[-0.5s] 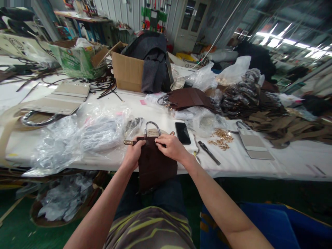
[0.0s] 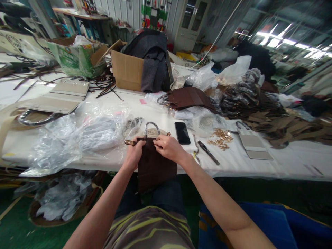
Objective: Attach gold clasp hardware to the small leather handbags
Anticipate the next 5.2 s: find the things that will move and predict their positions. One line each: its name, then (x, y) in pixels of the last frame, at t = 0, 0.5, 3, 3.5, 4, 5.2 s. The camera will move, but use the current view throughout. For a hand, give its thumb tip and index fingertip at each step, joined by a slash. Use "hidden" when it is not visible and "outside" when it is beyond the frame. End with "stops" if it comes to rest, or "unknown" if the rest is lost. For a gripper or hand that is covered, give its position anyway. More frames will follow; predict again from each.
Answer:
dark brown leather handbag panel with handle: (156, 164) (156, 165) hidden hidden (152, 160) (141, 169)
small gold clasp fitting: hidden hidden hidden (218, 140) (192, 137) (132, 145)
right hand: (155, 145)/(154, 146) (157, 146)/(153, 147) (182, 130)/(182, 126) (219, 141)/(215, 142) (198, 138)/(194, 137) (136, 148)/(130, 147)

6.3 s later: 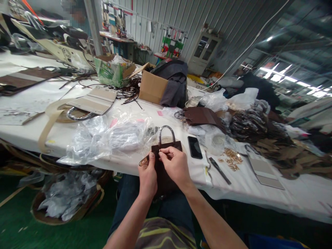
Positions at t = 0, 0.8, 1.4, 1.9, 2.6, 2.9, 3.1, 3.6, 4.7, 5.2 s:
small gold clasp fitting: (160, 151) (161, 157) (163, 159) (163, 156) (165, 159) (166, 158) (168, 158) stops
left hand: (154, 152)/(157, 150) (148, 151)/(151, 152) (151, 150)/(146, 142) (159, 156)/(163, 150) (161, 159)/(166, 157) (162, 158)/(166, 157) (160, 154)/(161, 148) (156, 155)/(162, 148) (164, 158)/(168, 153) (156, 152)/(156, 144)
right hand: (160, 152)/(159, 152) (163, 157)/(162, 154) (165, 154)/(162, 152) (165, 155)/(162, 153) (166, 157)/(164, 159) (167, 157)/(164, 158) (169, 155)/(165, 155) (168, 155)/(165, 152) (168, 154)/(166, 155) (170, 153)/(167, 154)

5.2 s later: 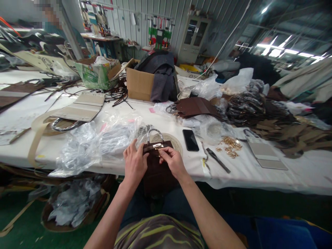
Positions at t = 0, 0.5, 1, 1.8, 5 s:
small gold clasp fitting: (160, 156) (161, 154) (158, 156) (147, 149) hidden
left hand: (147, 153)/(146, 144) (148, 147)/(147, 149) (144, 149)/(143, 148) (143, 150)/(143, 150) (144, 152)/(138, 150)
right hand: (160, 151)/(159, 152) (163, 151)/(161, 151) (159, 155)/(158, 152) (147, 151)/(144, 151) (231, 142)/(230, 144)

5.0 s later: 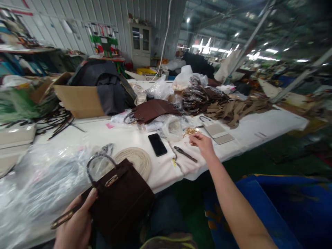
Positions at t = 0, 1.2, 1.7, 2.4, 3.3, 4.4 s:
small gold clasp fitting: (191, 138) (136, 172) (125, 173) (126, 168) (124, 171) (129, 170)
left hand: (97, 190)/(92, 188) (99, 191)/(102, 187) (97, 193)/(100, 191) (98, 192)/(101, 195) (93, 197)/(94, 195) (102, 192)/(103, 184)
right hand: (187, 137)/(188, 138) (136, 175)/(137, 170) (126, 174)/(123, 164) (129, 168)/(124, 168) (128, 170)/(129, 155) (129, 171)/(126, 168)

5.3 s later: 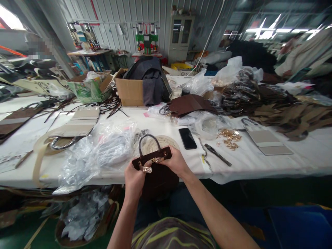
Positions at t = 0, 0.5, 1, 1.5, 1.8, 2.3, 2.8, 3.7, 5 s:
dark brown leather handbag panel with handle: (157, 176) (156, 174) (151, 172) (150, 170) (156, 170) (174, 193) (163, 209) (163, 174) (164, 169)
small gold clasp fitting: (165, 154) (164, 155) (157, 152) (158, 149) (166, 150) hidden hidden hidden hidden
left hand: (152, 160)/(146, 160) (149, 161)/(145, 161) (145, 160)/(139, 162) (144, 159)/(141, 160) (163, 194)/(153, 157) (142, 165)/(122, 131) (144, 237)/(153, 194) (151, 147)/(146, 153) (151, 146)/(150, 142)
right hand: (155, 161)/(160, 152) (156, 161)/(159, 152) (154, 157)/(159, 144) (147, 177)/(148, 163) (143, 180)/(157, 156) (196, 164)/(184, 154) (192, 205)/(179, 188) (170, 144)/(169, 145) (179, 141)/(185, 135)

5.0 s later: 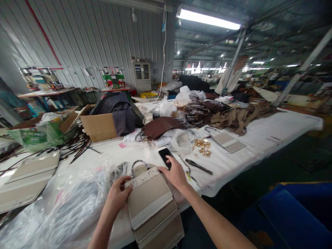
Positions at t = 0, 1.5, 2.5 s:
dark brown leather handbag panel with handle: (153, 207) (147, 196) (150, 198)
right hand: (161, 165)/(166, 157) (167, 159)/(171, 150) (166, 159)/(170, 150)

